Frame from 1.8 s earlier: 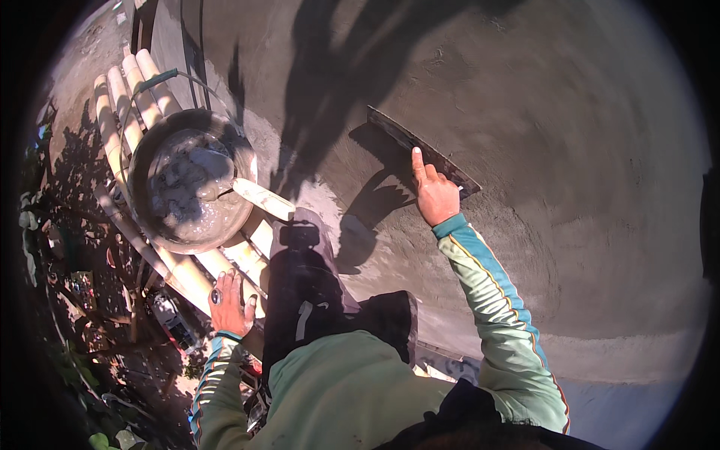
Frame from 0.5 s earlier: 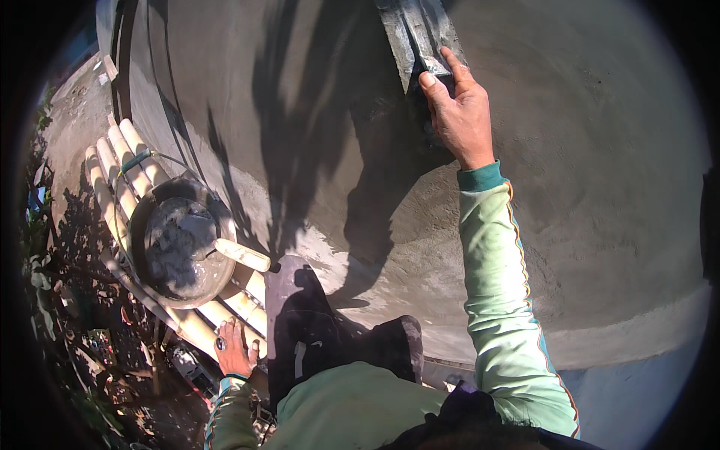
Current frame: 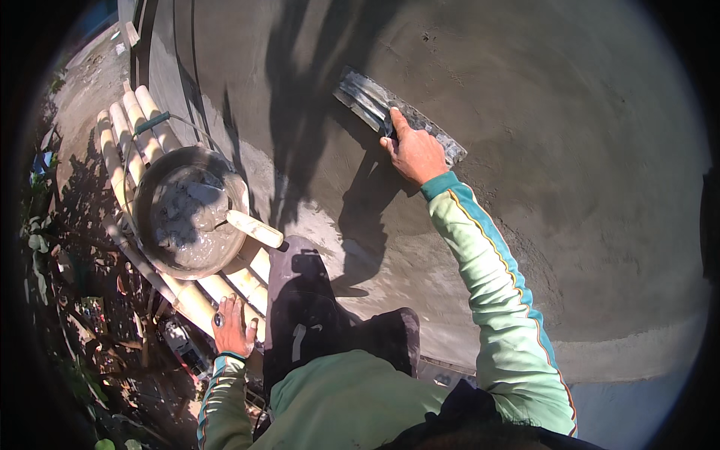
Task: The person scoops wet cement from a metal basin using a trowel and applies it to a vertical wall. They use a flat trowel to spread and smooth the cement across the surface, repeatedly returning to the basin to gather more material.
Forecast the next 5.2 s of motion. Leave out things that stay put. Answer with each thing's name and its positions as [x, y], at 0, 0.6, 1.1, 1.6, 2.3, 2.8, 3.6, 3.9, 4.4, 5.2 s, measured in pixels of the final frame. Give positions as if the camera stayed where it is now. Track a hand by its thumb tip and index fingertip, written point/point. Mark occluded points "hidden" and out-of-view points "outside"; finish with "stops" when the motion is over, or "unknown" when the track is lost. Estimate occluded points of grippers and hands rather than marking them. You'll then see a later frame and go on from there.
flat rectangular plastering trowel: [399, 116] [458, 75] [593, 232] [365, 40] [432, 274] [491, 24] [338, 191] [410, 270] [366, 199] [442, 120]
right hand: [388, 145]/[401, 115] [440, 109]/[451, 73] [590, 243]/[602, 237] [354, 52]/[375, 31] [427, 280]/[423, 265] [474, 52]/[502, 39] [330, 196]/[335, 188] [401, 276]/[405, 269] [369, 219]/[360, 197] [441, 143]/[458, 119]

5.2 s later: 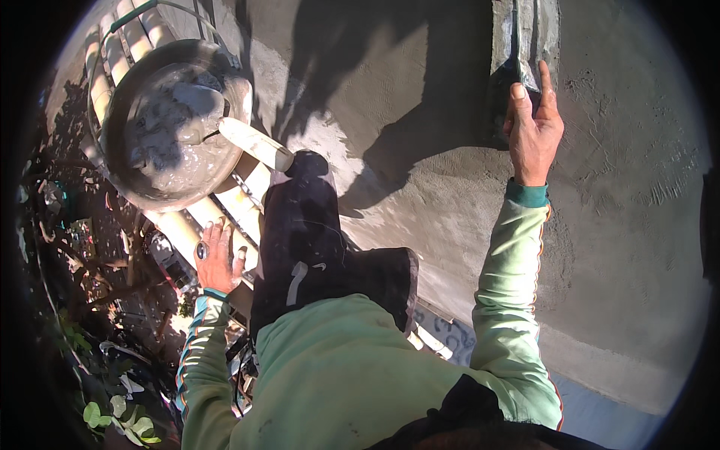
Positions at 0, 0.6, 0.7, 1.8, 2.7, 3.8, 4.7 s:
flat rectangular plastering trowel: [525, 62] [400, 162] [406, 175] [642, 160] [489, 22] [611, 137] [457, 133]
right hand: [521, 86]/[542, 68] [399, 173]/[396, 153] [408, 187]/[405, 167] [621, 202]/[646, 196] [461, 34]/[485, 16] [592, 171]/[611, 153] [453, 168]/[456, 135]

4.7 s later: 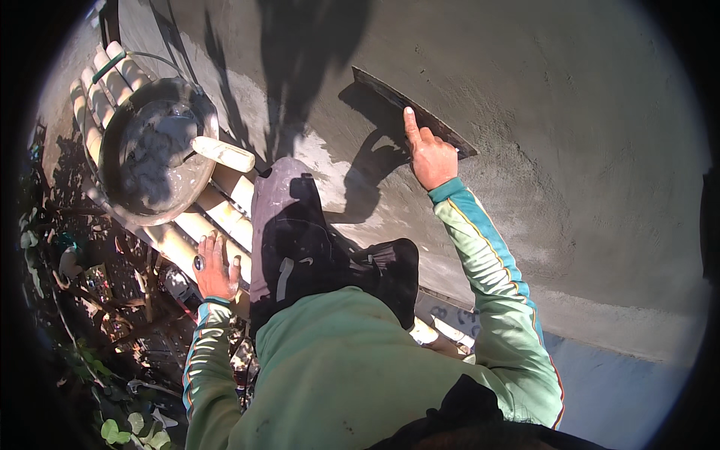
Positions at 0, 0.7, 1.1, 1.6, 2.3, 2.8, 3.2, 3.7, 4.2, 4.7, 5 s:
flat rectangular plastering trowel: [414, 111] [626, 175] [663, 194] [447, 10] [641, 95] [659, 182] outside [424, 162] hidden [468, 78] [394, 119]
right hand: [420, 146]/[413, 113] [604, 213]/[626, 205] [651, 219]/[659, 203] [426, 36]/[450, 7] [631, 132]/[648, 109] [654, 213]/[659, 194] [446, 6]/outside [413, 178]/[416, 152] unknown

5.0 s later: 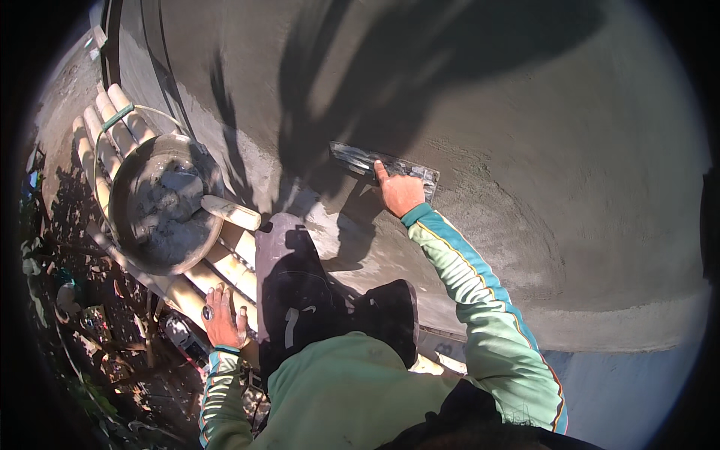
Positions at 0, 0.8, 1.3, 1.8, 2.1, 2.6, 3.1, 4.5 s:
flat rectangular plastering trowel: [385, 170] [622, 126] [375, 116] [399, 224] [414, 236] [352, 230] [357, 178] [481, 230]
left hand: [242, 312]/[227, 291] [241, 311]/[227, 291] [240, 313]/[227, 292] [243, 304]/[223, 284] [359, 260]/[356, 253] [368, 238]/[365, 230] [360, 181]/[359, 181] [464, 242]/[461, 231]
right hand: [380, 191]/[383, 165] [622, 158]/[627, 139] [362, 137]/[372, 108] [398, 233]/[396, 219] [413, 253]/[417, 249] [395, 296]/[401, 275] [398, 305]/[410, 289] [398, 305]/[404, 298]

